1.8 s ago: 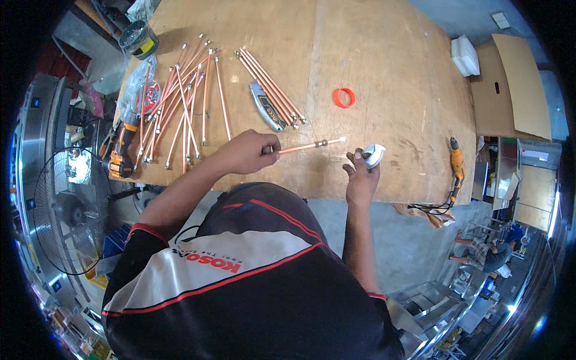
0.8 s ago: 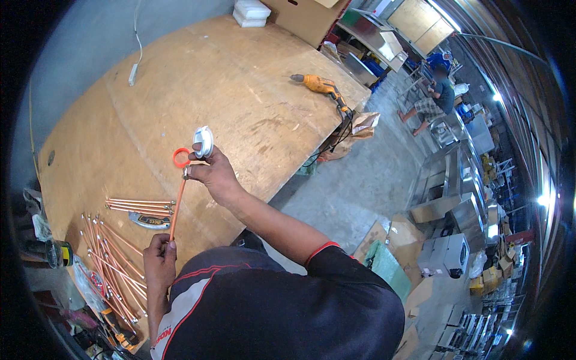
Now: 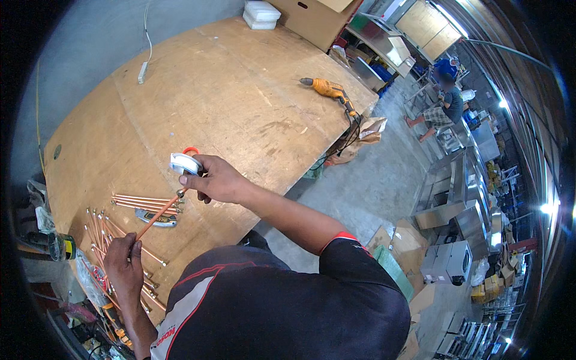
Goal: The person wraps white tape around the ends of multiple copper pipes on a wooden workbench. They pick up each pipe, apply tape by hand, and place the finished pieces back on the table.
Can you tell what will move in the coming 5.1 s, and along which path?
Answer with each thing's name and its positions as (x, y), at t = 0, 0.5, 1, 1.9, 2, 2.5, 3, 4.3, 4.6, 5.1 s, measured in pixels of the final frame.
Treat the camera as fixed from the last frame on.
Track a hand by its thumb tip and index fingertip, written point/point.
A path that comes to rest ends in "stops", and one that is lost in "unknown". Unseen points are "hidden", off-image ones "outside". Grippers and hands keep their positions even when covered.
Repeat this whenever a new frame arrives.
copper pipe with brass nuts: (159, 214) (163, 210) (173, 214) (135, 240) (135, 244) (141, 222) (142, 239) (140, 215) (160, 218) (158, 215)
white tape roll: (185, 165) (197, 156) (208, 153) (207, 183) (207, 174) (174, 189) (170, 197) (183, 214) (187, 215) (187, 217)
left hand: (137, 244)/(132, 237) (140, 241)/(135, 232) (152, 245)/(147, 238) (93, 235)/(102, 214) (88, 243)/(100, 220) (127, 221)/(130, 203) (152, 227)/(146, 194) (143, 224)/(140, 206) (156, 227)/(159, 207) (154, 223)/(160, 209)
right hand: (181, 181)/(187, 177) (188, 174)/(194, 172) (199, 176)/(204, 171) (202, 196)/(204, 195) (195, 192)/(199, 189) (169, 217)/(173, 192) (175, 224)/(173, 202) (191, 237)/(194, 219) (191, 236)/(192, 221) (188, 240)/(193, 222)

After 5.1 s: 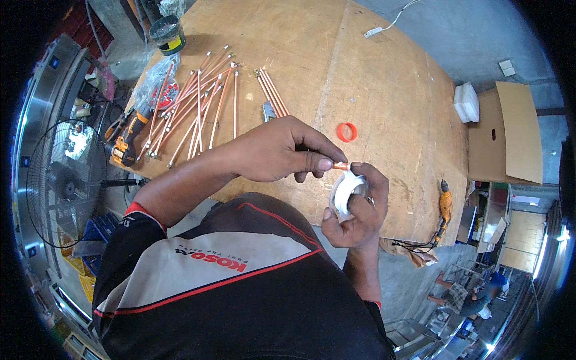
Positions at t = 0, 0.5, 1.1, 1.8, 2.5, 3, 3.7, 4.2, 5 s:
copper pipe with brass nuts: (337, 166) (238, 133) (242, 130) (232, 136) (316, 141) (304, 149) (304, 153) (234, 149) (246, 142)
white tape roll: (347, 195) (339, 179) (354, 180) (348, 198) (347, 174) (333, 167) (361, 166) (392, 154) (384, 172)
left hand: (329, 167)/(339, 162) (327, 148)/(339, 140) (326, 144)/(335, 135) (318, 149)/(326, 135) (330, 164)/(338, 149) (330, 191)/(342, 147) (321, 166)/(332, 131) (334, 182)/(348, 151) (339, 167)/(345, 158)
right hand: (327, 209)/(343, 201) (323, 201)/(323, 187) (326, 201)/(336, 179) (338, 230)/(327, 206) (362, 227)/(334, 172) (336, 205)/(338, 172) (342, 206)/(350, 159) (378, 173)/(389, 140) (381, 202)/(381, 164)

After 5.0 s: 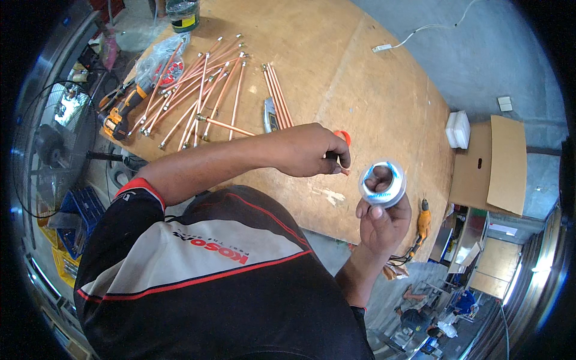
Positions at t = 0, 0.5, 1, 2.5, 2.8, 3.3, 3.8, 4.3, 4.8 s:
copper pipe with brass nuts: (248, 134) (248, 141) (233, 135) (389, 185) (389, 181) (386, 172) (381, 167) (390, 174) (332, 201)
white tape roll: (383, 184) (366, 178) (342, 207) (365, 221) (366, 209) (371, 202) (369, 197) (364, 201) (377, 198)
left hand: (337, 173)/(342, 166) (342, 182)/(347, 175) (347, 169)/(347, 164) (392, 191)/(385, 178) (391, 189)/(384, 176) (386, 178)/(380, 171) (384, 174)/(374, 164) (393, 183)/(384, 175) (388, 213)/(380, 202)
right hand: (377, 211)/(380, 176) (364, 205)/(362, 176) (325, 227)/(335, 214) (370, 232)/(351, 216) (362, 220)/(349, 206) (368, 217)/(355, 197) (362, 210)/(382, 178) (359, 213)/(377, 176) (372, 201)/(378, 182)

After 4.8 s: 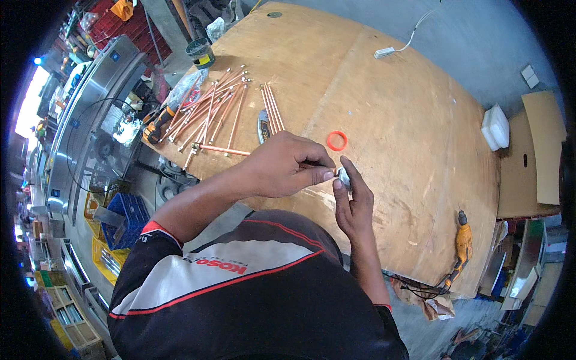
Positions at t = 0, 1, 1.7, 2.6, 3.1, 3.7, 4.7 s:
copper pipe with brass nuts: (243, 153) (236, 173) (222, 181) (217, 185) (310, 157) (223, 191) (214, 189)
white tape roll: (344, 178) (330, 166) (330, 175) (312, 187) (313, 195) (323, 171) (321, 178)
left hand: (330, 178)/(325, 168) (324, 197)/(312, 193) (316, 199)/(314, 195) (306, 174)/(304, 174) (309, 158)/(303, 165) (310, 197)/(305, 196) (314, 197)/(307, 200)
right hand: (337, 181)/(342, 158) (340, 185)/(338, 139) (324, 187)/(330, 154) (312, 206)/(316, 163) (312, 208)/(321, 165) (350, 180)/(343, 137) (329, 193)/(338, 145)

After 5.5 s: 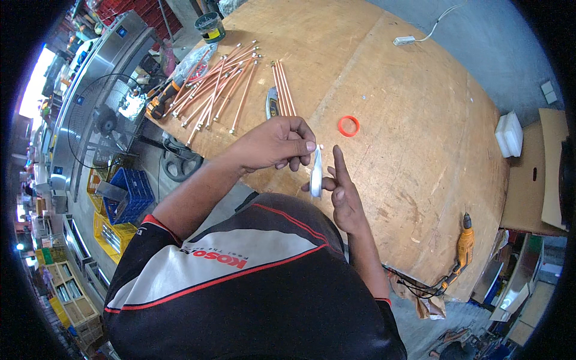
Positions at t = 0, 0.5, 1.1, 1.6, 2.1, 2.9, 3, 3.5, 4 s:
copper pipe with brass nuts: (318, 147) (225, 169) (313, 154) (315, 160) (304, 168) (317, 167) (214, 177) (218, 171) (229, 161)
white tape roll: (316, 182) (333, 154) (324, 179) (323, 174) (322, 172) (327, 171) (326, 173) (327, 163) (327, 164)
left hand: (314, 148)/(312, 152) (314, 188)/(313, 182) (310, 157)/(308, 159) (313, 166)/(313, 163) (313, 176)/(307, 169) (315, 170)/(310, 169) (316, 168)/(311, 169) (317, 171)/(310, 168) (316, 172)/(306, 171)
right hand: (340, 191)/(338, 146) (352, 168)/(356, 119) (346, 190)/(343, 145) (333, 186)/(344, 142) (335, 183)/(339, 141) (326, 180)/(342, 144) (323, 182)/(339, 144) (324, 183)/(341, 138) (326, 186)/(346, 135)

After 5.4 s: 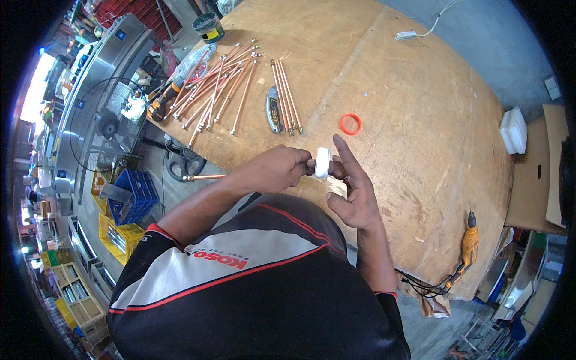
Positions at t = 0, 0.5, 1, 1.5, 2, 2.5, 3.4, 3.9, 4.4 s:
copper pipe with brass nuts: (220, 176) (312, 155) (222, 174) (313, 159) (225, 183) (208, 190) (177, 135) (171, 128) (187, 116)
white tape roll: (322, 163) (321, 173) (329, 161) (323, 176) (330, 178) hidden hidden (266, 159) hidden
left hand: (310, 167)/(306, 170) (310, 148)/(304, 164) (317, 183)/(307, 187) (314, 158)/(307, 164) (321, 170)/(310, 168) (300, 170)/(292, 168) (146, 79)/(163, 74) (123, 91)/(137, 82) (160, 108)/(179, 103)
right hand: (331, 198)/(336, 135) (319, 191)/(327, 155) (337, 167)/(340, 132) (329, 182)/(332, 148) (320, 172)/(320, 159) (312, 152)/(313, 151) (297, 149)/(308, 120) (198, 155)/(204, 157) (184, 117)/(193, 122)

